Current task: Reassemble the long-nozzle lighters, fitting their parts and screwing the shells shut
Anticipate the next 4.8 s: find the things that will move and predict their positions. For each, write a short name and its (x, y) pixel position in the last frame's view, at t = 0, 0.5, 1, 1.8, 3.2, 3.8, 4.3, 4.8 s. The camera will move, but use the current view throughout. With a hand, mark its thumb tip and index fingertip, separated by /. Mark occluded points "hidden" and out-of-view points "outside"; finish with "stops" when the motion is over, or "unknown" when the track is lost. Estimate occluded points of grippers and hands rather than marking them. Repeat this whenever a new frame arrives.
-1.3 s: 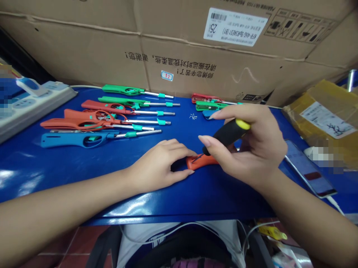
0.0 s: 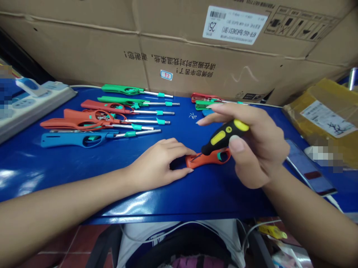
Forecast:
black and yellow screwdriver: (222, 138) (218, 138) (216, 133) (214, 134) (215, 130) (217, 134) (212, 133) (213, 132)
right hand: (221, 141)/(210, 114) (211, 143)/(203, 118) (216, 135)/(205, 112) (216, 138)/(201, 119) (221, 135)/(205, 117) (216, 138)/(207, 123) (217, 138)/(206, 113) (214, 137)/(204, 116)

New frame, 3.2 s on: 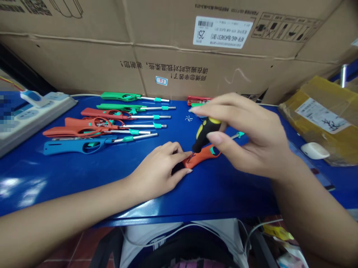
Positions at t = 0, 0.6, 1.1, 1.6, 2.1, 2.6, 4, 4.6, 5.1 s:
orange long-nozzle lighter: (206, 153) (204, 155) (205, 153) (204, 154) (204, 155) (196, 160) (183, 128) (185, 145) (183, 146)
left hand: (190, 168)/(194, 160) (190, 168)/(194, 158) (190, 168)/(193, 159) (190, 167)/(192, 159) (189, 168)/(193, 157) (189, 168)/(192, 159) (167, 132)/(174, 128) (180, 152)/(182, 147) (180, 153)/(184, 149)
right hand: (207, 137)/(192, 121) (203, 140)/(193, 127) (205, 140)/(192, 118) (202, 139)/(191, 121) (200, 139)/(198, 130) (192, 147)/(186, 127) (232, 128)/(229, 124) (206, 148)/(200, 148) (202, 151)/(200, 154)

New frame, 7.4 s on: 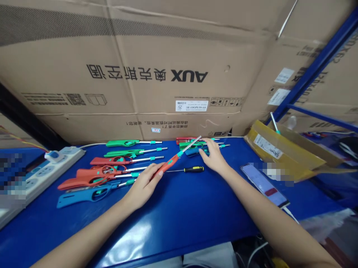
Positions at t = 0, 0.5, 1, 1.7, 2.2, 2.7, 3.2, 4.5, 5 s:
orange long-nozzle lighter: (172, 162) (170, 161) (184, 144) (197, 140) stops
red lighter shell half: (185, 141) (185, 141) (185, 141) (185, 141) (185, 141) (199, 146) (187, 141) (180, 201) (183, 212)
blue long-nozzle lighter: (194, 151) (197, 156) (200, 160) (201, 161) (206, 160) (207, 158) (206, 155) (207, 159) (207, 159)
green long-nozzle lighter: (190, 146) (190, 146) (194, 153) (195, 153) (199, 154) (197, 150) stops
left hand: (163, 169)/(168, 163) (163, 170)/(167, 163) (181, 151)/(183, 143) (195, 145)/(195, 140) (193, 151)/(193, 147) (194, 151)/(193, 146) (181, 146)/(180, 140) (179, 203)/(180, 196) (178, 200)/(181, 195)

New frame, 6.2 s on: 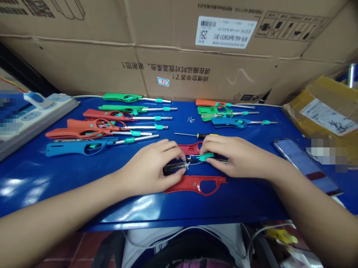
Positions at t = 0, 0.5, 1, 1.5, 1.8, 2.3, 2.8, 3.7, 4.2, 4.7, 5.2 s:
red lighter shell half: (194, 184) (194, 176) (191, 155) (187, 154) (185, 140) stops
red lighter shell half: (190, 149) (194, 145) (195, 168) (203, 180) (188, 177) (189, 177) (189, 177) (190, 177) (187, 174) stops
metal nozzle with wired igniter: (221, 159) (220, 163) (220, 163) (220, 163) (217, 156) (212, 146) (223, 159) (227, 170) (214, 158) (214, 163) (203, 164)
dark lighter fuel tank: (175, 167) (175, 158) (175, 150) (176, 143) (169, 143) (167, 146) (171, 151) (181, 164) (174, 158) (178, 163) (176, 161)
teal lighter trigger: (206, 156) (197, 143) (197, 143) (197, 143) (197, 143) (197, 143) (199, 157) (201, 151) (197, 154) (193, 151) (193, 151)
left hand: (183, 168)/(184, 163) (186, 184)/(190, 177) (182, 162)/(183, 156) (182, 162)/(184, 152) (178, 146)/(179, 141) (175, 146)/(173, 145) (179, 150)/(179, 152) (183, 183)/(184, 170) (181, 161)/(180, 156) (185, 164)/(182, 162) (184, 164)/(180, 163)
right hand: (208, 160)/(204, 160) (207, 147)/(208, 147) (213, 184)/(215, 183) (225, 187)/(225, 190) (200, 173)/(200, 172) (214, 147)/(214, 147) (221, 163)/(220, 162) (210, 153)/(213, 155) (203, 158)/(203, 157) (196, 163)/(198, 161) (199, 161)/(202, 164)

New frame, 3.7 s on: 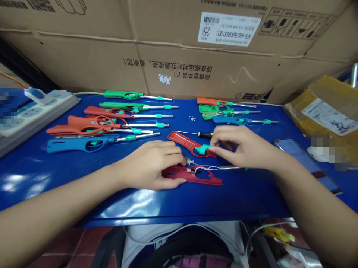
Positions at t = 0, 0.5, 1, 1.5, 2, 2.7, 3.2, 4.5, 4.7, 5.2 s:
red lighter shell half: (191, 175) (188, 172) (188, 172) (188, 172) (192, 173) (187, 164) (188, 167) stops
metal nozzle with wired igniter: (228, 168) (214, 156) (215, 162) (204, 162) (210, 160) (221, 157) (218, 151) (226, 142) (207, 145) (238, 140)
dark lighter fuel tank: (182, 162) (175, 156) (179, 161) (177, 159) (182, 154) (182, 154) (182, 154) (182, 154) (182, 154) (177, 154)
teal lighter trigger: (202, 150) (198, 153) (194, 149) (194, 149) (197, 149) (200, 178) stops
left hand: (184, 181)/(185, 168) (182, 159)/(181, 154) (186, 162)/(183, 160) (185, 162)/(181, 161) (189, 180)/(183, 164) (181, 172)/(180, 161) (181, 175)/(182, 163) (187, 167)/(189, 139) (187, 165)/(189, 147) (180, 158)/(185, 156)
right hand: (211, 151)/(214, 153) (204, 156)/(204, 155) (197, 161)/(198, 160) (200, 159)/(203, 162) (204, 148)/(203, 147) (210, 159)/(206, 157) (212, 150)/(213, 151) (222, 144)/(216, 143) (214, 150)/(210, 149) (206, 157)/(208, 153)

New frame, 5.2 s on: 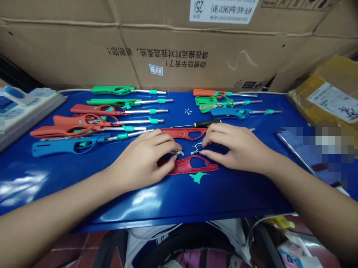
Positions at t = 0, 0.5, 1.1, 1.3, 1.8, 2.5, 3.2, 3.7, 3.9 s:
metal nozzle with wired igniter: (200, 145) (200, 145) (200, 145) (200, 145) (200, 145) (200, 145) (200, 145) (219, 138) (220, 148)
dark lighter fuel tank: (171, 153) (168, 155) (178, 146) stops
teal lighter trigger: (198, 177) (197, 174) (188, 156) (189, 157) (188, 158) (189, 159) (194, 161) stops
left hand: (175, 156)/(181, 154) (177, 156)/(183, 152) (185, 165)/(183, 159) (182, 158)/(179, 159) (183, 161)/(183, 154) (182, 169)/(186, 157) stops
right hand: (203, 153)/(205, 149) (204, 165)/(206, 167) (198, 149)/(201, 151) (198, 156)/(195, 153) (199, 161)/(200, 165) (201, 161)/(202, 166) (206, 157)/(205, 159) (216, 141)/(214, 141) (214, 151)/(212, 152)

